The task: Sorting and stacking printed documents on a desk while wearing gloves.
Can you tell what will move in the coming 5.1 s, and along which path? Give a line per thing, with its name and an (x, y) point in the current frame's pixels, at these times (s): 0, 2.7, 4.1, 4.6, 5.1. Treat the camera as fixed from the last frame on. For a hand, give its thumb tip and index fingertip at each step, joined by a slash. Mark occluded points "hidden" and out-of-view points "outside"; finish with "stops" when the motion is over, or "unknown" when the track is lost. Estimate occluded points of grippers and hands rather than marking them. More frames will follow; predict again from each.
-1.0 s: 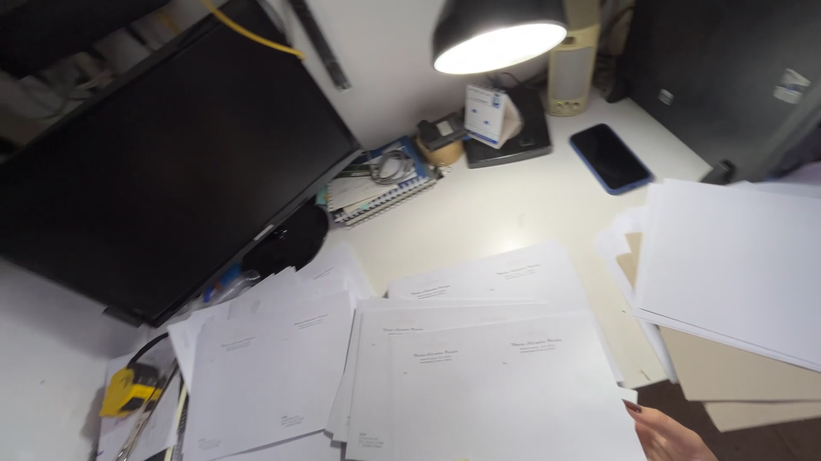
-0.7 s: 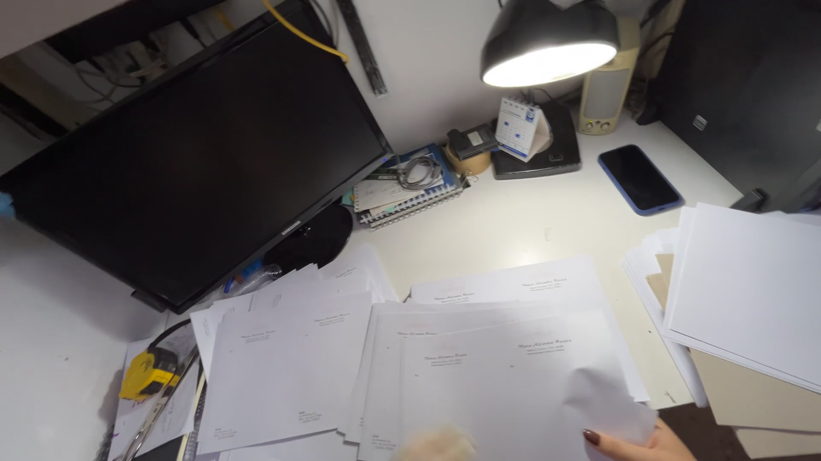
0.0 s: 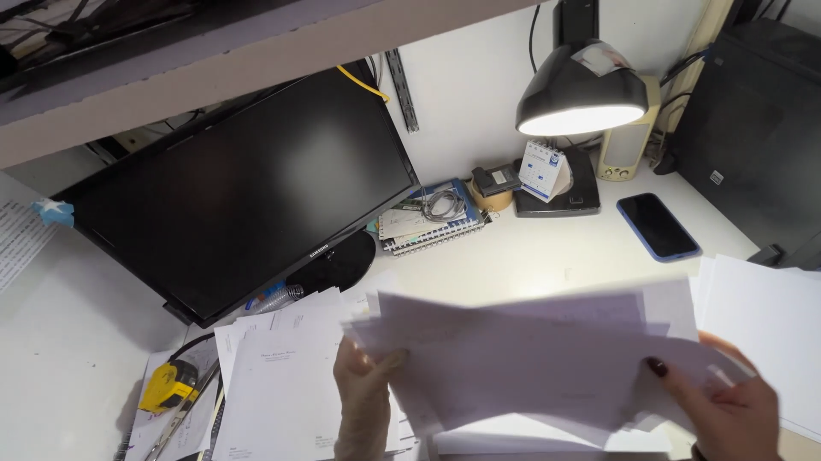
loose bunch of printed letterhead sheets: (526, 359) (344, 331) stops
sheaf of white printed letterhead sheets: (532, 433) (532, 433) (599, 376) (601, 363) (598, 353)
left hand: (405, 356)/(380, 327) (579, 447)/(550, 357) (606, 301)/(610, 289) (586, 282)/(599, 281) (582, 274)/(597, 272)

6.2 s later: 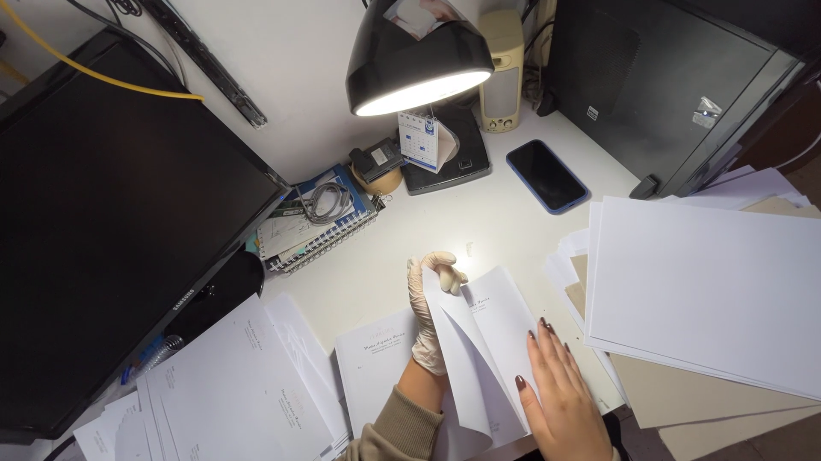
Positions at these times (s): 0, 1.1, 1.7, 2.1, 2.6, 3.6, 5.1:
left hand: (413, 260)/(449, 264) (413, 258)/(435, 297) (407, 258)/(460, 271) (405, 259)/(445, 287) (406, 259)/(434, 301) (404, 259)/(440, 280) (410, 256)/(442, 270)
right hand: (523, 383)/(528, 336) (544, 382)/(535, 338) (538, 388)/(518, 365) (522, 396)/(495, 382) (546, 380)/(544, 333) (499, 429)/(472, 393) (507, 435)/(488, 391)

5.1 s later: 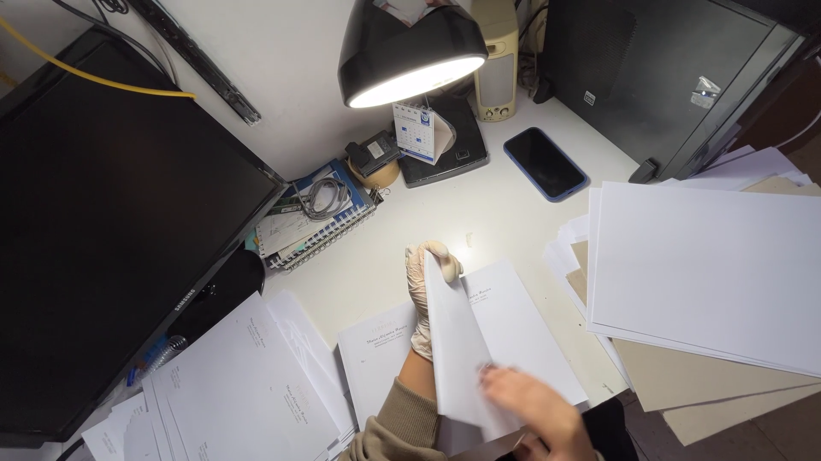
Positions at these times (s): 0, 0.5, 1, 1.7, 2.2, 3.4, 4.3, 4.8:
sheaf of white printed letterhead sheets: (459, 352) (465, 352) (466, 346) (465, 347) (482, 347) (494, 347) (485, 344) (481, 349)
left hand: (411, 248)/(443, 261) (412, 247)/(443, 255) (413, 248)/(439, 248) (418, 248)/(435, 244) (422, 245)/(432, 242) (412, 249)/(445, 246) (409, 250)/(444, 245) (412, 248)/(452, 290)
right hand: (513, 424)/(493, 381) (531, 385)/(529, 348) (527, 375)/(546, 328) (514, 411)/(486, 393) (544, 408)/(551, 336) (549, 371)/(553, 343) (528, 406)/(515, 370) (553, 382)/(554, 336)

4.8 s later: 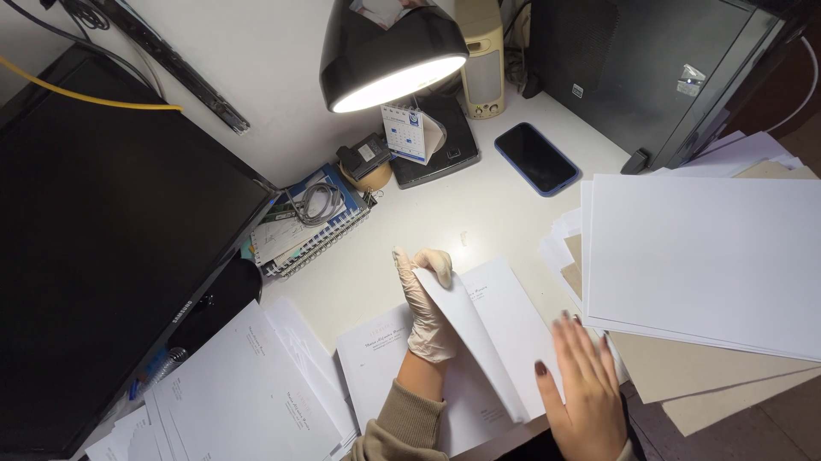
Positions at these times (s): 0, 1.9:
sheaf of white printed letterhead sheets: (472, 346) (492, 388)
left hand: (399, 248)/(440, 288) outside/(377, 418)
right hand: (546, 375)/(545, 329) (569, 387)/(584, 373)

